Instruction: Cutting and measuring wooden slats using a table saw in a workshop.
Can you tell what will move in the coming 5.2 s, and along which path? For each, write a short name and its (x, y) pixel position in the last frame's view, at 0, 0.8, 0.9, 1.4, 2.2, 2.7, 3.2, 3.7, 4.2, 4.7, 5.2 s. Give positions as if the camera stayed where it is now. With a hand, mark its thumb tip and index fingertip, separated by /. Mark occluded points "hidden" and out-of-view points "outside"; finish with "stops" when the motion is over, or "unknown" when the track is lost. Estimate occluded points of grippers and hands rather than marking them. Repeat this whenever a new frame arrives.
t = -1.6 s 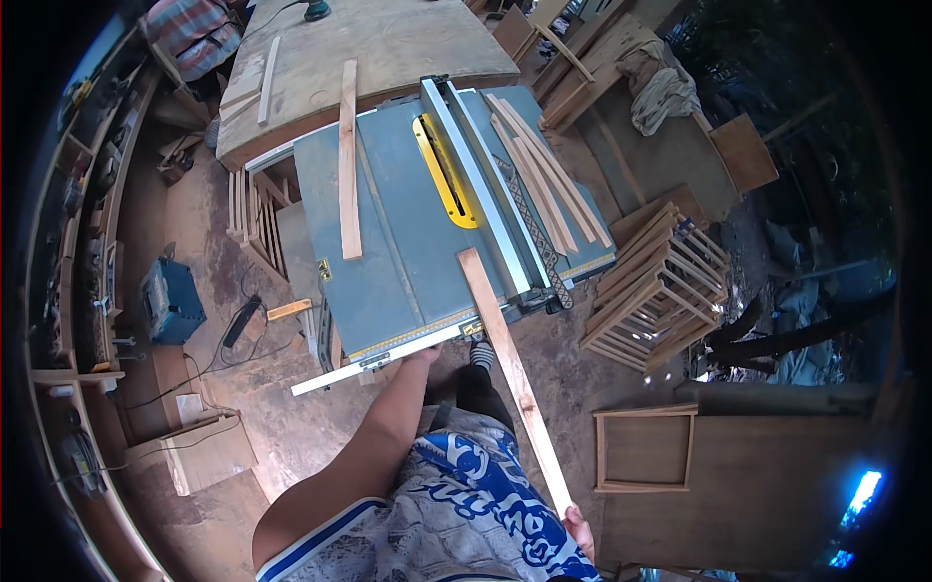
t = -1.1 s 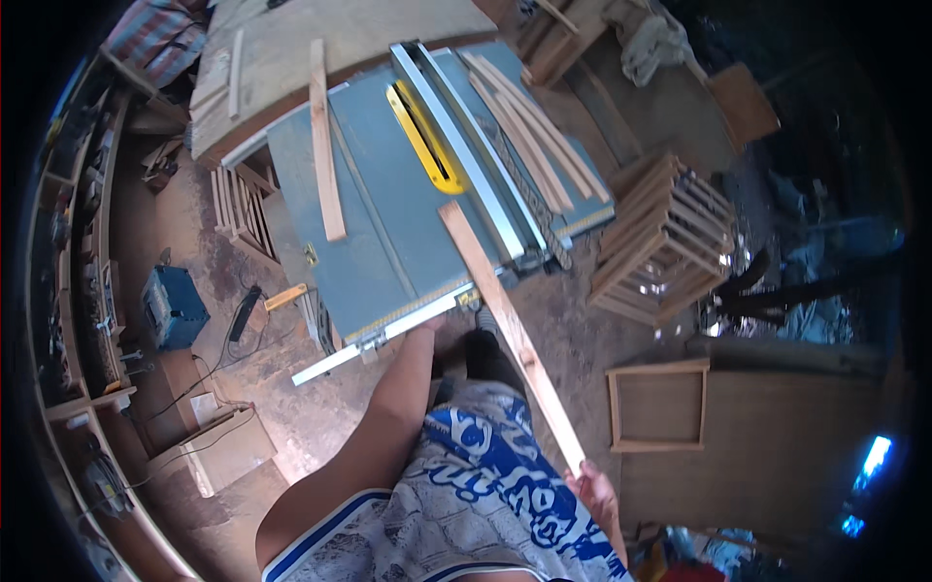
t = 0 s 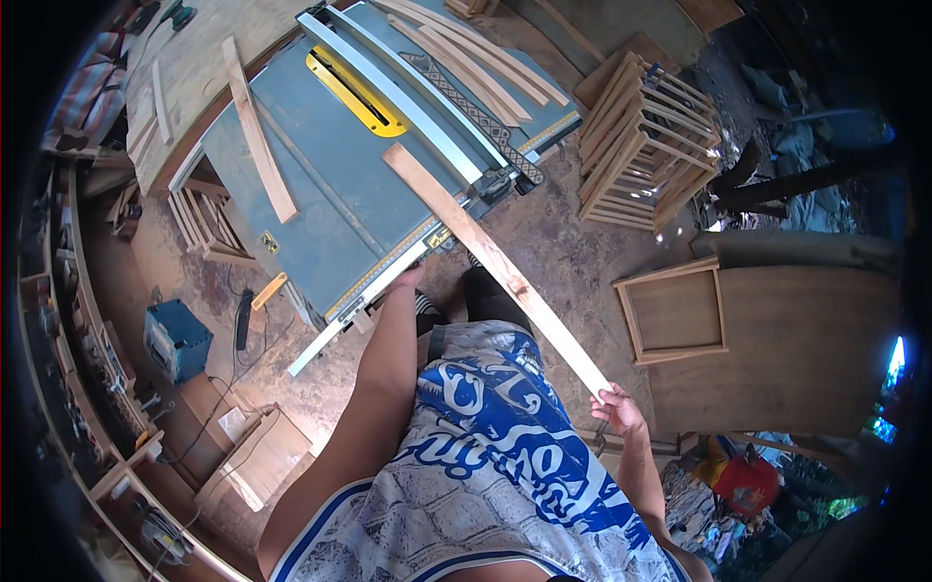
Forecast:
long knotted wooden slat: (502, 269) (499, 270) (498, 271) (497, 273) (495, 282) (494, 279) (495, 282) (525, 270) (596, 289) (456, 227) (505, 254)
left hand: (385, 259)/(394, 244) (387, 260)/(395, 247) (385, 260)/(394, 248) (385, 260)/(393, 247) (388, 259)/(393, 248) (387, 257)/(393, 247) (392, 265)/(402, 253) (526, 272)/(533, 234) (601, 304)/(603, 284) (484, 271)/(484, 265) (451, 216)/(416, 177)
right hand: (602, 390)/(599, 386) (602, 399)/(602, 394) (601, 401)/(603, 396) (605, 397)/(611, 390) (617, 401)/(628, 393) (616, 399)/(626, 393) (608, 403)/(620, 386) (673, 364)/(675, 352) (731, 364)/(771, 380) (596, 357)/(603, 348) (605, 374)/(598, 375)

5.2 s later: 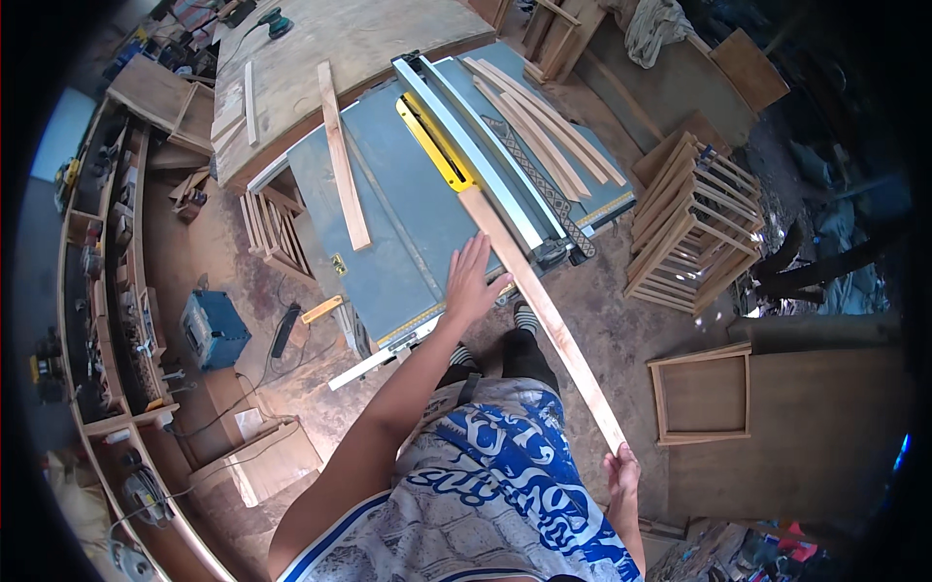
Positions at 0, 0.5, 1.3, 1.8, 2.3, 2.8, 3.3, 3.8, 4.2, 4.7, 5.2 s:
long knotted wooden slat: (550, 317) (545, 306) (558, 325) (551, 323) (557, 321) (549, 334) (702, 342) (567, 344) (558, 338) (551, 328) (539, 307)
left hand: (508, 275)/(483, 234) (508, 267)/(486, 230) (458, 301)/(472, 294) (444, 293)/(454, 281) (445, 306)/(452, 304) (540, 315)/(552, 318) (694, 358)/(704, 309) (608, 407)/(608, 397) (479, 321)/(489, 325) (445, 308)/(456, 297) (513, 295)/(495, 264)
right hand: (624, 443)/(618, 444) (618, 436)/(614, 439) (625, 451)/(621, 459) (619, 454)/(619, 455) (617, 454)/(628, 442) (622, 471)/(599, 481) (701, 424)/(725, 409) (657, 464)/(656, 455) (620, 456)/(618, 455) (616, 452)/(613, 455) (615, 438)/(614, 446)

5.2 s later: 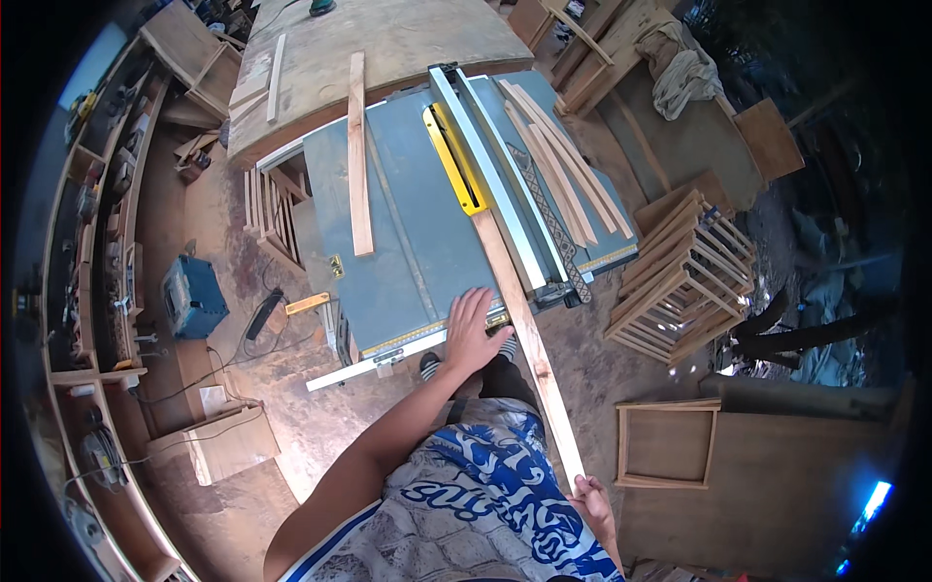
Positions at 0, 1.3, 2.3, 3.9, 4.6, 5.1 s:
long knotted wooden slat: (530, 343) (521, 307) (505, 262) (480, 202) (474, 187) (478, 181)
left hand: (508, 330)/(496, 296) (503, 280)/(484, 243) (510, 300)/(496, 276) (512, 308)/(496, 277) (503, 294)/(489, 268) (507, 297)/(490, 258)
right hand: (581, 478)/(578, 486) (572, 441)/(570, 452) (556, 393)/(552, 406) (528, 321)/(526, 330) (521, 324)/(514, 313) (524, 327)/(512, 316)

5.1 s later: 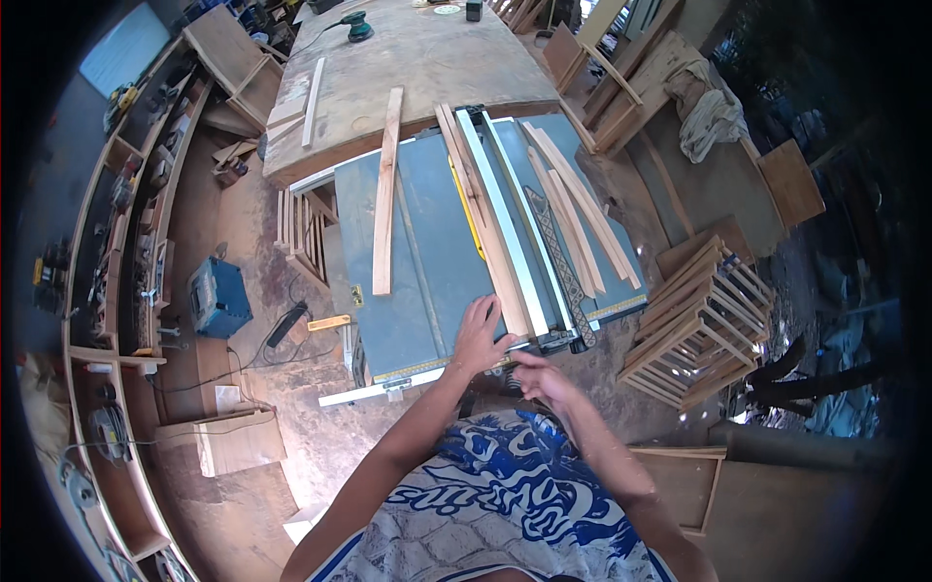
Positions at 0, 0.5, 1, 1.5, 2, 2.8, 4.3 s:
long knotted wooden slat: (491, 226) (489, 220) (486, 211) (473, 199) (466, 191) (449, 178) (419, 145)
black push stick: (562, 265) (557, 262) (562, 261) (551, 349) (530, 349) (506, 302) (490, 243)
left hand: (511, 338)/(498, 301) (507, 322)/(493, 303) (506, 312)/(491, 293) (502, 300)/(490, 288) (499, 289)/(487, 279) (493, 280)/(488, 263) (454, 374)/(465, 379)
right hand: (524, 369)/(514, 357) (580, 331)/(586, 303) (587, 329)/(593, 298) (598, 446)/(593, 405) (579, 449)/(574, 401) (535, 410)/(540, 348) (518, 331)/(524, 274)

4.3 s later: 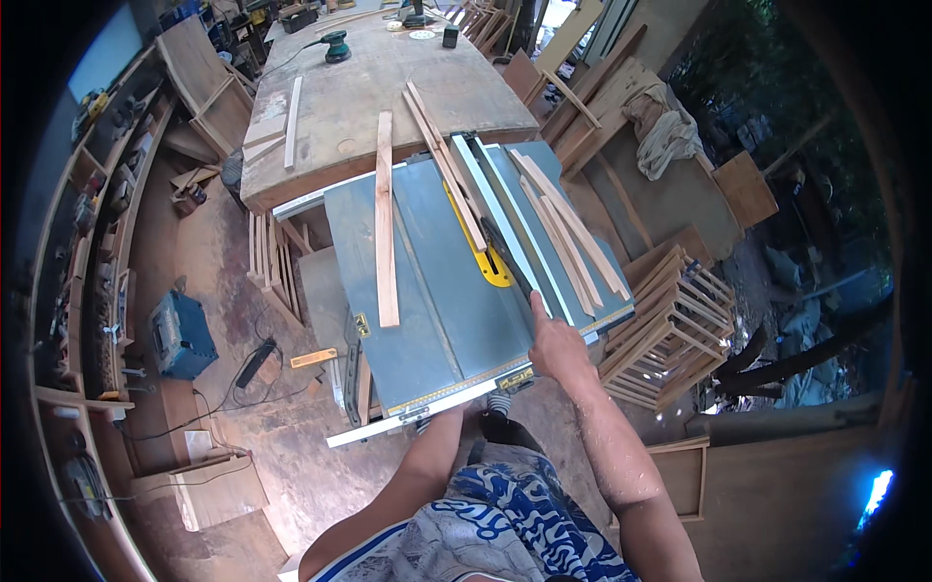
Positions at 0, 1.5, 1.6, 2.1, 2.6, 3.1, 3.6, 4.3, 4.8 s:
long knotted wooden slat: (450, 167) (438, 84) (434, 83) (437, 84) (451, 89) (438, 100) (466, 74) (474, 101) (504, 165)
black push stick: (510, 265) (454, 125) (451, 128) (453, 127) (521, 123) (599, 267) (570, 258) (568, 275) (568, 275)
short wooden slat: (585, 226) (585, 226) (585, 226) (585, 226) (585, 226) (585, 226) (585, 226) (585, 226) (565, 213)
thin wooden strip: (441, 172) (441, 172) (441, 172) (441, 172) (429, 151) (454, 153) stops
left hand: (456, 399)/(465, 403) (466, 387)/(460, 394) (462, 392)/(456, 397) (454, 380)/(447, 385) (439, 252)/(434, 255) (437, 144)/(439, 148) (431, 124)/(440, 125) (459, 221)/(467, 209) (448, 257)/(465, 245)
right hand: (543, 346)/(542, 293) (462, 164)/(462, 146) (462, 169)/(463, 150) (463, 165)/(462, 147) (544, 175)/(542, 151) (622, 341)/(628, 320) (592, 328)/(595, 305) (613, 262)/(624, 246) (591, 267)/(600, 252)

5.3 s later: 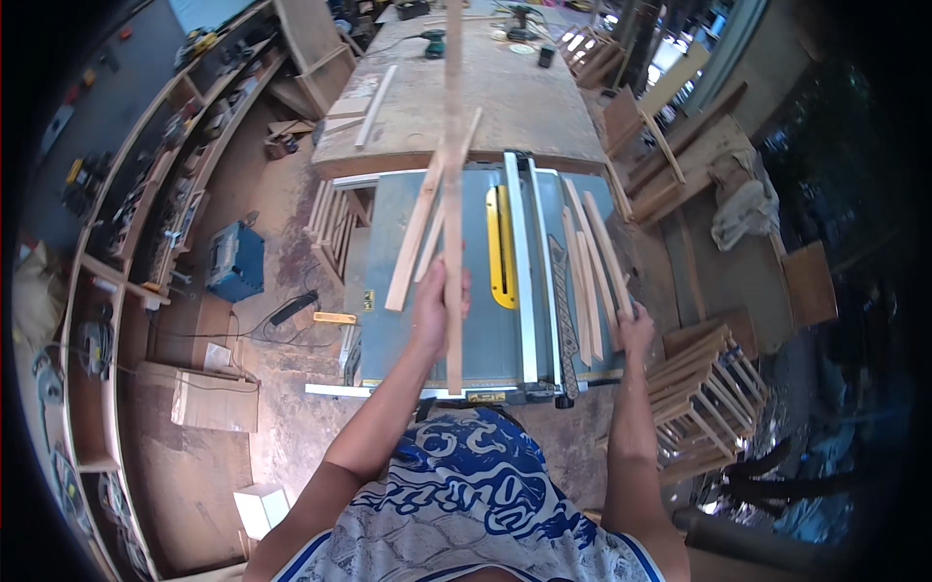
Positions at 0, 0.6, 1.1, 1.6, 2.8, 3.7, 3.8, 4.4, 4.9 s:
long knotted wooden slat: (453, 189) (424, 173) (389, 187) (370, 206) (379, 215) (377, 208) (375, 209) (390, 195) (400, 236)
short wooden slat: (610, 255) (466, 196) (444, 195) (428, 214) (436, 183) (432, 195) (434, 195) (445, 185) (429, 214)
left hand: (442, 260)/(463, 245) (470, 264)/(465, 236) (447, 260)/(441, 232) (441, 272)/(436, 243) (427, 254)/(415, 225) (425, 258)/(429, 254) (424, 258)/(428, 257) (438, 267)/(435, 260) (407, 212)/(416, 215)
right hand: (622, 312)/(635, 304) (496, 330)/(503, 310) (476, 332)/(481, 312) (474, 340)/(478, 321) (448, 338)/(452, 319) (447, 343)/(450, 328) (446, 343)/(449, 326) (437, 319)/(440, 305) (420, 295)/(429, 284)

